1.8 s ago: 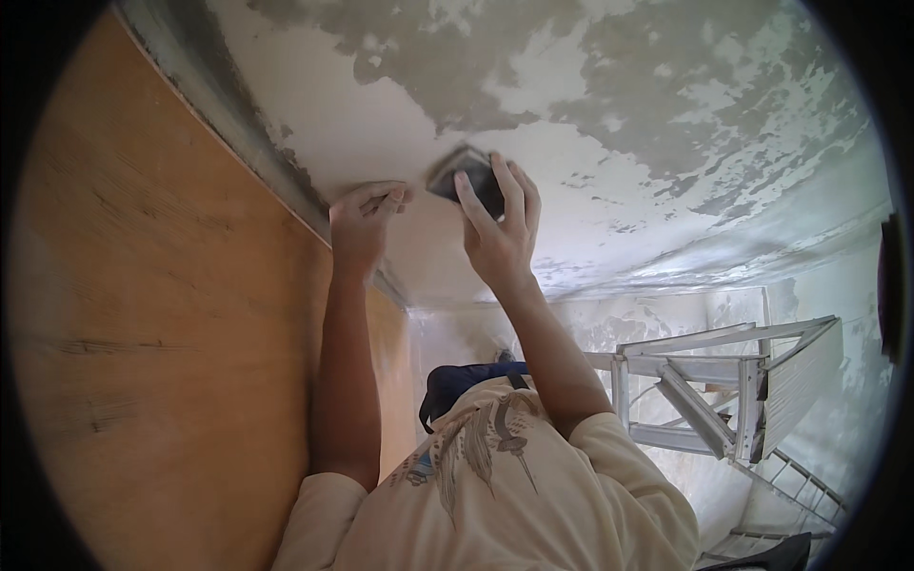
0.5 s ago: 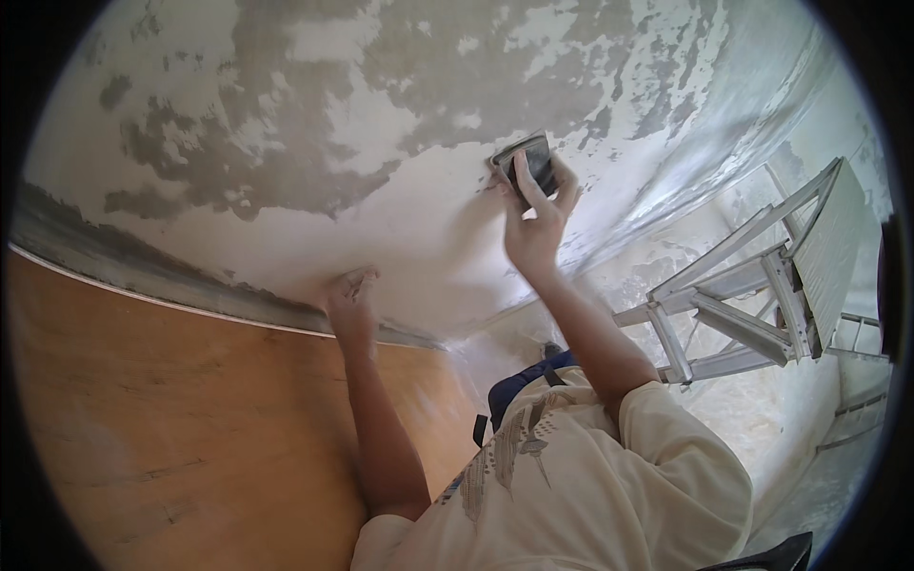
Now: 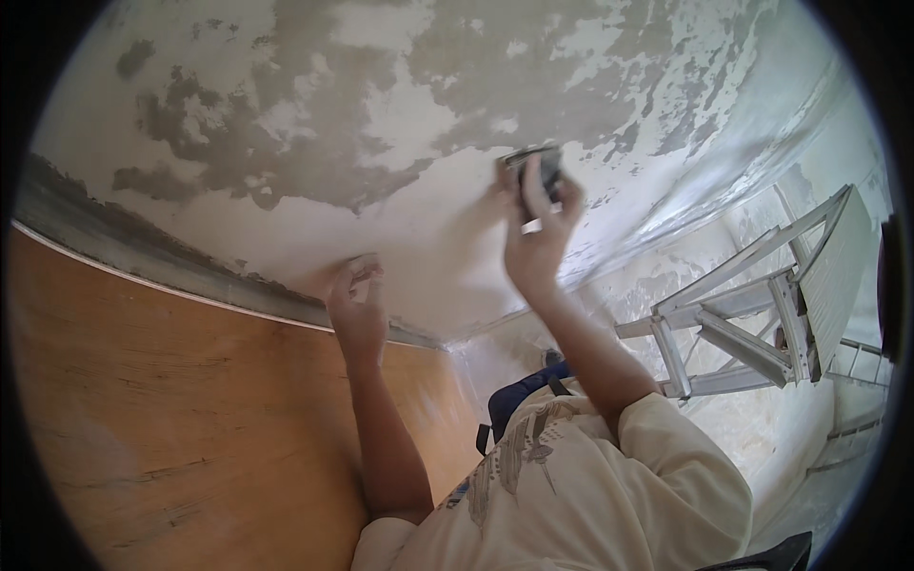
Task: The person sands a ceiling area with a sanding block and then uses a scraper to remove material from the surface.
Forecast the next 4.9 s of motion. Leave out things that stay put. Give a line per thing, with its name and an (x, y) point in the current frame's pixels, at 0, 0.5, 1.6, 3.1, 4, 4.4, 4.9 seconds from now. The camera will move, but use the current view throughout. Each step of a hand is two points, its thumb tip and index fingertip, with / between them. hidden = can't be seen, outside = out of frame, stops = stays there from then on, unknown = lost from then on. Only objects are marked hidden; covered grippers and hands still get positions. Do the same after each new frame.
dark sanding block: (533, 178) (540, 164) (532, 222) (570, 232) (563, 217) (582, 195) (610, 179)
left hand: (374, 275)/(373, 262) (387, 272)/(385, 262) (427, 270)/(424, 255) (428, 284)/(426, 271) (429, 281)/(425, 265) (432, 287)/(430, 274) (469, 258)/(470, 248)
right hand: (507, 207)/(505, 167) (505, 183)/(532, 143) (536, 211)/(547, 212) (579, 215)/(562, 219) (572, 203)/(568, 201) (594, 185)/(597, 185) (608, 170)/(627, 178)

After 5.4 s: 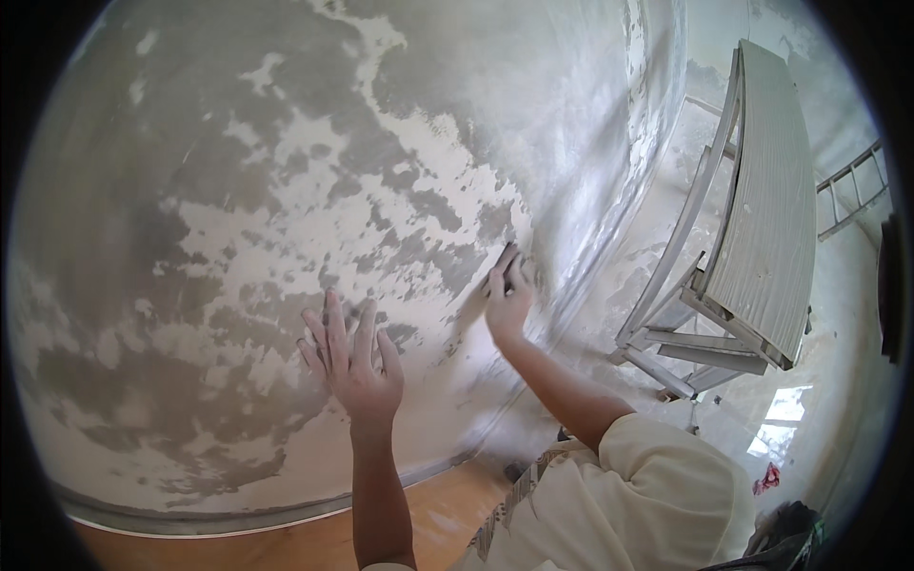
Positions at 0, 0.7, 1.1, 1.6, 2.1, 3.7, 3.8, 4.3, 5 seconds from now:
dark sanding block: (501, 268) (540, 245) (515, 233) (514, 227) (510, 232) (527, 278) (497, 281) (520, 278) (394, 163)
left hand: (380, 337)/(371, 308) (411, 314)/(390, 277) (419, 319)/(394, 277) (444, 286)/(456, 252) (467, 214)/(487, 193) (485, 211)/(499, 198) (481, 214)/(497, 200) (489, 217)/(502, 207) (177, 286)/(181, 230)
right hand: (497, 270)/(515, 257) (526, 249)/(540, 225) (506, 244)/(520, 213) (504, 239)/(520, 210) (506, 240)/(515, 212) (517, 274)/(527, 275) (502, 271)/(512, 262) (513, 270)/(525, 274) (368, 191)/(404, 117)

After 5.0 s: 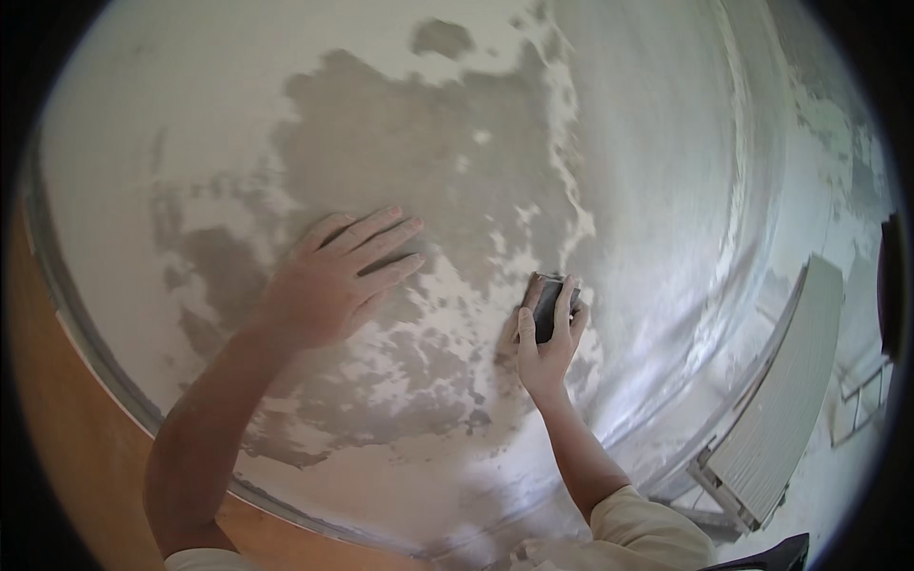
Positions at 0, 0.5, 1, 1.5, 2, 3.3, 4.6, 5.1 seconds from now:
dark sanding block: (548, 305) (355, 85) (499, 17) (445, 79) (452, 91) (478, 150) (481, 41) (475, 17)
left hand: (377, 294)/(411, 264) (217, 236)/(234, 181) (237, 179)/(243, 113) (341, 94)/(356, 31) (347, 85)/(360, 26) (356, 79)/(360, 28) (354, 42)/outside (345, 42)/outside
right hand: (523, 314)/(567, 278) (352, 121)/(351, 69) (480, 55)/(472, 18) (457, 118)/(424, 74) (467, 123)/(427, 82) (455, 159)/(456, 129) (464, 73)/(451, 46) (466, 53)/(449, 24)

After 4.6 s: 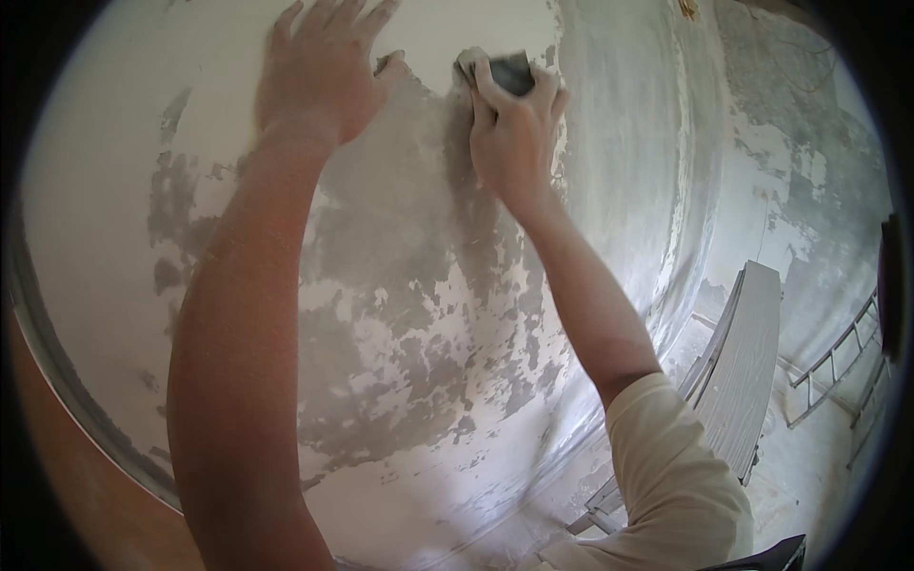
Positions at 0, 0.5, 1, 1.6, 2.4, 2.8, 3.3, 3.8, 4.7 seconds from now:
dark sanding block: (503, 76) (499, 53) (481, 65) (521, 82) (533, 61) (519, 94) (520, 89) (524, 102) (522, 67)
left hand: (403, 53)/outside (388, 51)/outside (380, 60)/(380, 1) (385, 63)/(382, 7) (386, 57)/(376, 7) (378, 56)/(378, 6) (382, 62)/(379, 7) (449, 54)/outside (458, 53)/(459, 13)
right hand: (483, 101)/(475, 75) (485, 84)/(474, 55) (495, 96)/(495, 62) (505, 120)/(488, 84) (538, 91)/(516, 55) (519, 125)/(493, 90) (511, 110)/(497, 85) (523, 126)/(505, 91) (513, 82)/(497, 54)

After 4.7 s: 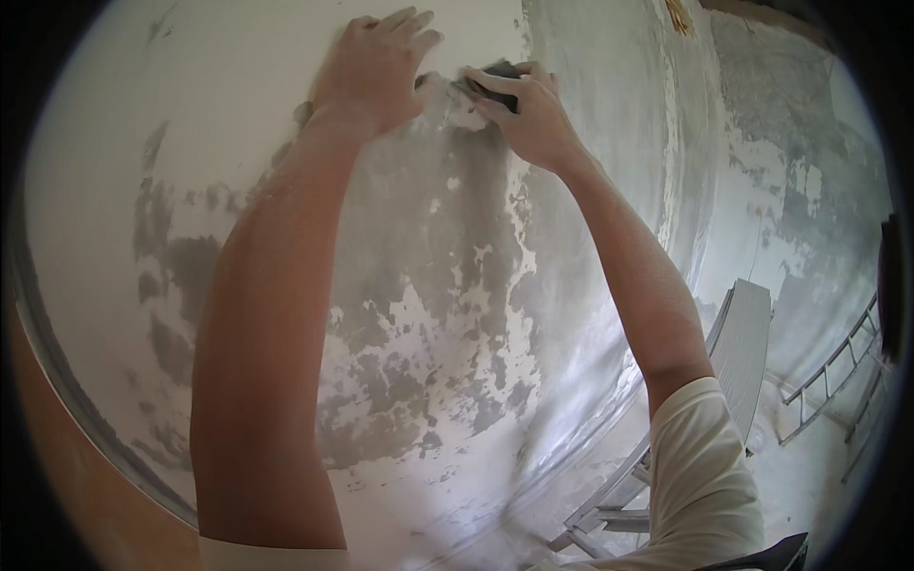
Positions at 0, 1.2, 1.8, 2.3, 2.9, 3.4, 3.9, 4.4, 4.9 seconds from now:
dark sanding block: (493, 84) (467, 103) (523, 45) (521, 43) (495, 87) (442, 116) (503, 77) (544, 77) (539, 80)
left hand: (427, 73)/(430, 31) (430, 109)/(434, 72) (423, 95)/(423, 76) (386, 52)/(394, 24) (380, 53)/(383, 28) (379, 55)/(386, 28) (343, 47)/outside (374, 57)/(366, 0) (360, 73)/(372, 21)
right hand: (483, 101)/(468, 72) (443, 122)/(457, 75) (504, 61)/(513, 44) (506, 60)/(510, 49) (478, 95)/(484, 76) (443, 127)/(445, 100) (495, 86)/(500, 72) (525, 82)/(530, 72) (509, 92)/(514, 77)

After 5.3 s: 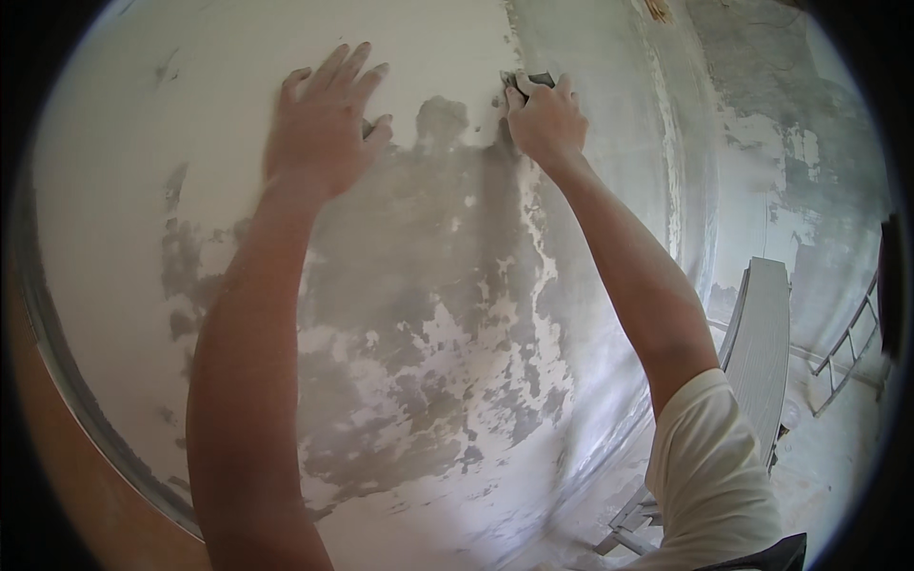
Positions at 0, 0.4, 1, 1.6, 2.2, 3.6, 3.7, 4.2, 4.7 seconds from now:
dark sanding block: (528, 87) (535, 94) (463, 137) (528, 85) (507, 97) (467, 135) (469, 143) (475, 121) (456, 123)
left hand: (375, 117)/(374, 69) (381, 115)/(379, 71) (364, 115)/(360, 71) (362, 112)/(366, 71) (360, 119)/(362, 79) (432, 144)/(411, 130) (455, 132)/(430, 124) (465, 100)/(430, 103) (469, 146)/(465, 114)
right hand: (501, 103)/(503, 80) (518, 98)/(526, 80) (458, 151)/(452, 122) (505, 103)/(502, 93) (481, 114)/(488, 94) (479, 156)/(474, 97) (481, 155)/(480, 102) (504, 157)/(495, 108) (504, 142)/(498, 109)

